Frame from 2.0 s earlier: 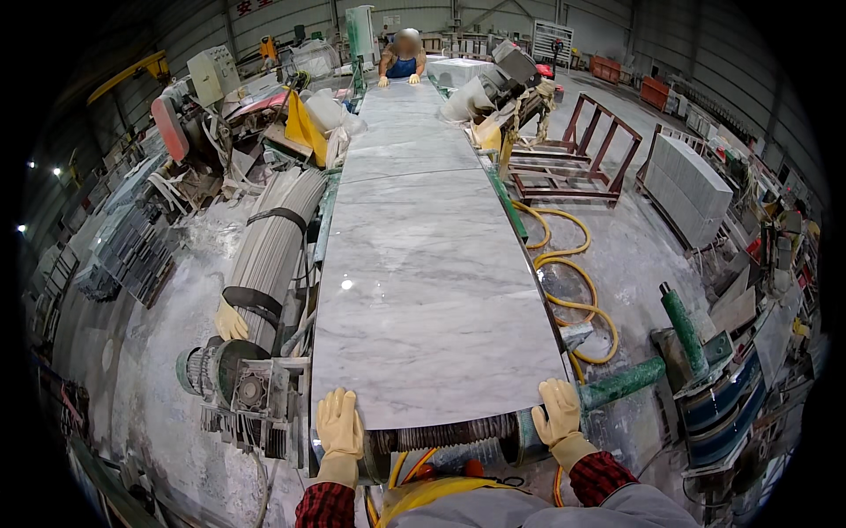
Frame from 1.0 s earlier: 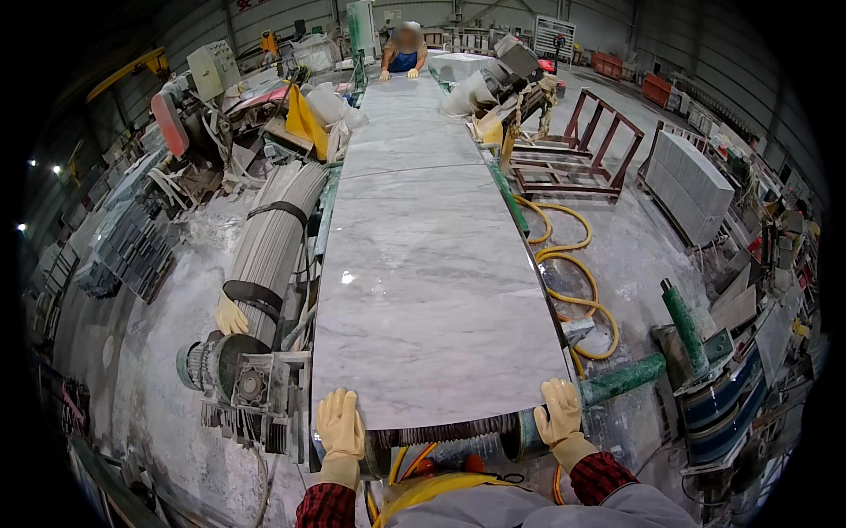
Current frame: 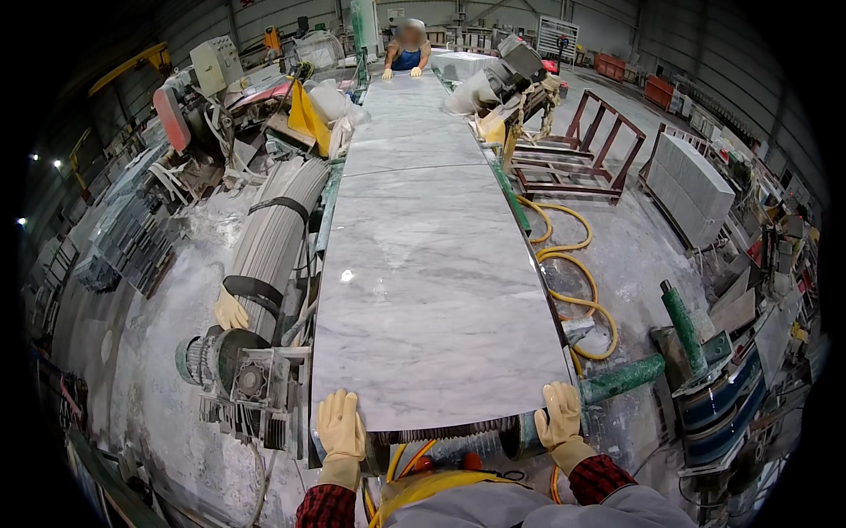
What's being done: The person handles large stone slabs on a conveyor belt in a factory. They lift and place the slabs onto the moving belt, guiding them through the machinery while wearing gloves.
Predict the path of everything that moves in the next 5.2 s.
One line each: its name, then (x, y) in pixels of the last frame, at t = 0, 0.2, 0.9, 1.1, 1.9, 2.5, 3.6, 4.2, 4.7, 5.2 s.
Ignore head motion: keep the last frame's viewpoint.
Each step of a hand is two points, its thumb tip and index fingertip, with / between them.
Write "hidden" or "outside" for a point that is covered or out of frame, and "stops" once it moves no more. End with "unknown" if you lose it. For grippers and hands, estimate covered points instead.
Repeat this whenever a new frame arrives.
grey-veined white marble slab: (438, 337) (438, 337) (439, 340) (440, 341) (441, 344) (476, 368) (488, 419) (679, 392) (706, 444) (722, 426)
left hand: (358, 414)/(355, 396) (357, 415)/(355, 397) (358, 417)/(354, 400) (359, 418)/(354, 402) (359, 423)/(354, 406) (364, 424)/(356, 402) (382, 392)/(360, 372) (584, 371)/(566, 377) (653, 418)/(638, 423) (669, 412)/(654, 412)
right hand: (540, 413)/(548, 388) (539, 414)/(548, 389) (542, 417)/(551, 392) (543, 420)/(551, 394) (543, 423)/(552, 398) (432, 446)/(428, 437) (439, 481)/(432, 473) (655, 434)/(649, 425) (697, 463)/(688, 465) (696, 476)/(696, 470)

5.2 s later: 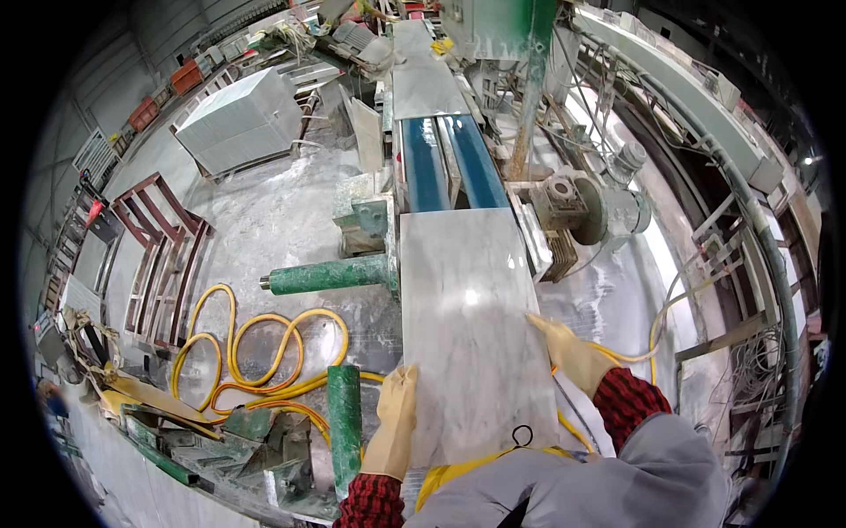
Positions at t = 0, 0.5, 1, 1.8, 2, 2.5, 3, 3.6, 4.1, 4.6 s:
grey-veined white marble slab: (469, 326) (467, 290) (453, 188) (450, 175) (451, 166) (449, 151) (448, 147) (440, 163) stops
left hand: (413, 368)/(410, 372) (416, 394)/(421, 399) (405, 289)/(410, 295) (423, 282)/(435, 294) (421, 267)/(433, 277) (414, 244)/(426, 252) (413, 237)/(427, 245) (410, 220)/(429, 235) (294, 489)/(309, 480) outside
right hand: (531, 335)/(523, 324) (535, 403)/(538, 405) (525, 282)/(521, 288) (510, 266)/(497, 285) (505, 257)/(494, 271) (496, 235)/(489, 246) (494, 228)/(487, 237) (516, 212)/(509, 226) (440, 322)/(432, 336) (417, 402)/(413, 416)

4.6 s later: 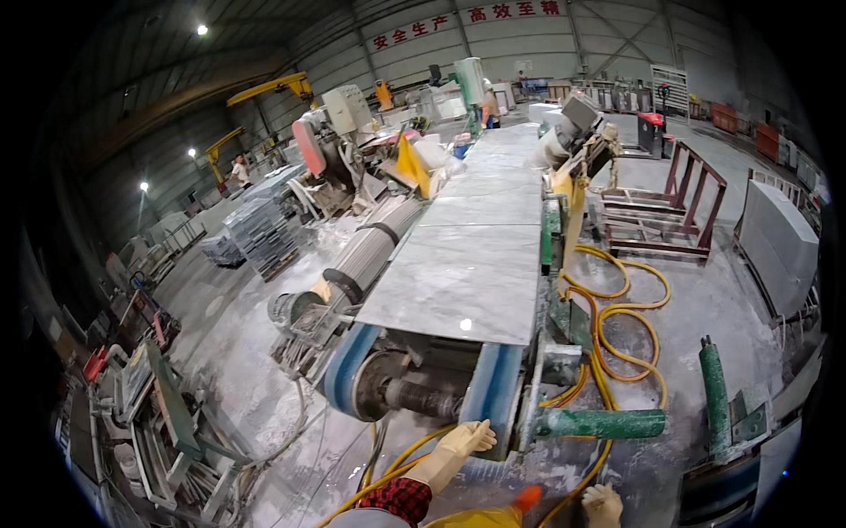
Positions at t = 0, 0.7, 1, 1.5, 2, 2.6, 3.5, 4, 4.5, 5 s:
grey-veined white marble slab: (452, 301) (452, 301) (452, 301) (456, 310) (455, 311) (441, 344) (440, 398) (478, 402) (654, 470) (661, 527)
left hand: (491, 418)/(495, 433) (366, 438)/(379, 446) (313, 458)/(321, 464) (316, 477)/(322, 483) (326, 452)/(332, 459) (298, 451)/(305, 458) (406, 347)/(405, 338) (369, 348)/(364, 343) (575, 411)/(569, 415) (634, 477)/(633, 471)
right hand: (610, 486)/(599, 483) (490, 411)/(481, 418) (474, 376)/(463, 380) (470, 344)/(465, 343) (467, 341)/(468, 344) (457, 383)/(458, 388) (418, 443)/(423, 442) (431, 441)/(430, 444) (652, 513)/(660, 503) outside

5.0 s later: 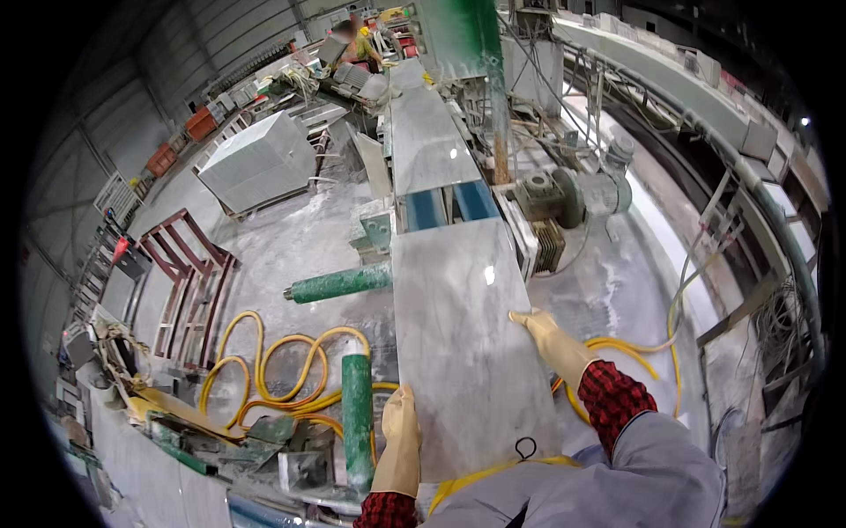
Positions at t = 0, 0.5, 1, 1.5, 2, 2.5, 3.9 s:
grey-veined white marble slab: (469, 343) (453, 295) (448, 262) (450, 245) (452, 236) (463, 246) (437, 230)
left hand: (412, 385)/(408, 383) (406, 335)/(411, 344) (408, 304)/(411, 315) (413, 295)/(414, 307) (413, 296)/(415, 309) (433, 292)/(439, 299) (452, 325)/(462, 325)
right hand: (509, 314)/(509, 313) (520, 303)/(512, 291) (502, 278)/(508, 285) (502, 262)/(506, 270) (499, 255)/(510, 266) (522, 263)/(521, 262) (485, 323)/(458, 299)

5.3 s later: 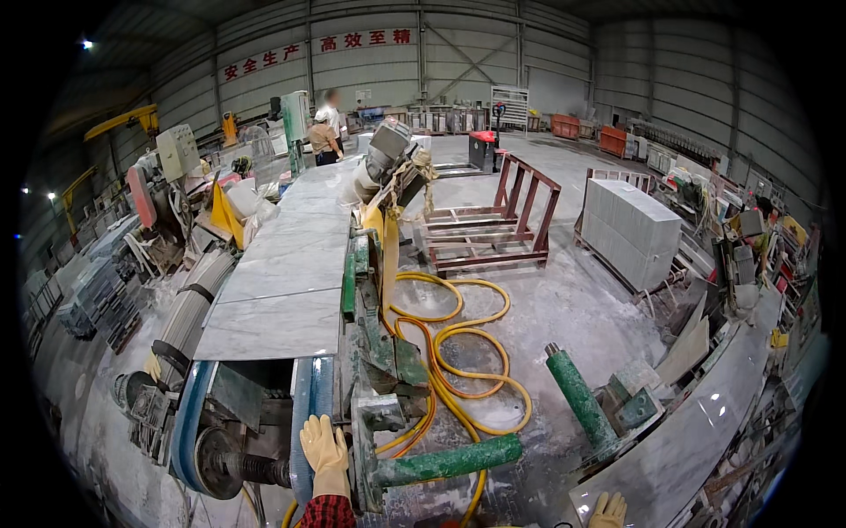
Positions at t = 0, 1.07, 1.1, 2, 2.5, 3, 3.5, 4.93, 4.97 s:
left hand: (339, 431)/(325, 419) (337, 436)/(326, 425) (337, 437)/(326, 426) (335, 439)/(327, 428) (334, 442)/(324, 430) (334, 445)/(323, 432) (333, 446)/(322, 434) (334, 455)/(323, 442) (334, 455)/(321, 442)
right hand: (590, 522)/(606, 494) (592, 517)/(614, 489) (589, 520)/(614, 489) (591, 527)/(622, 485) (600, 516)/(624, 484) (592, 513)/(618, 481) (602, 488)/(610, 470) outside outside/(645, 527)

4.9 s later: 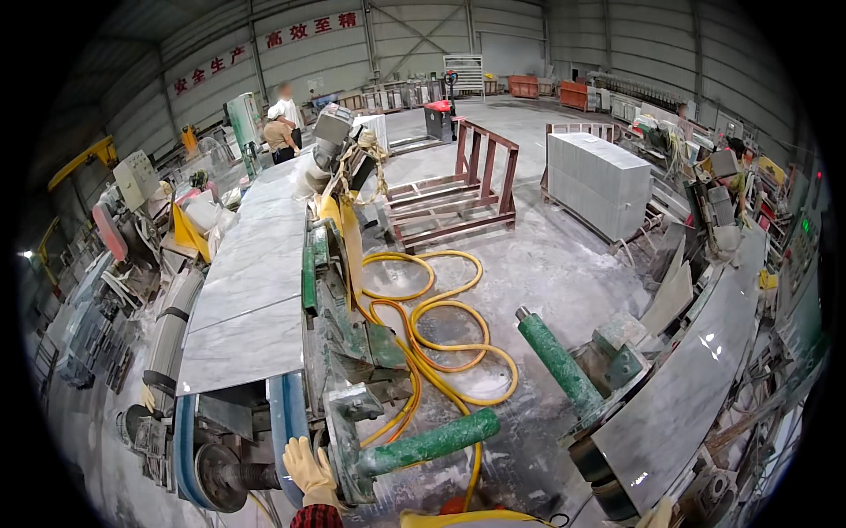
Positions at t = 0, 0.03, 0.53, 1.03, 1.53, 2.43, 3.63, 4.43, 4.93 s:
left hand: (318, 452)/(304, 441) (317, 452)/(302, 440) (310, 472)/(289, 461) (338, 484)/(312, 469) (345, 505)/(328, 484) (207, 461)/(198, 449) (206, 432)/(200, 419) stops
right hand: (635, 510)/(648, 496) (633, 506)/(645, 490) (545, 452)/(542, 438) (444, 456)/(442, 443) (332, 509)/(328, 493) (290, 433)/(289, 415) (295, 438)/(294, 419) (299, 427)/(299, 408) (300, 429)/(299, 409)

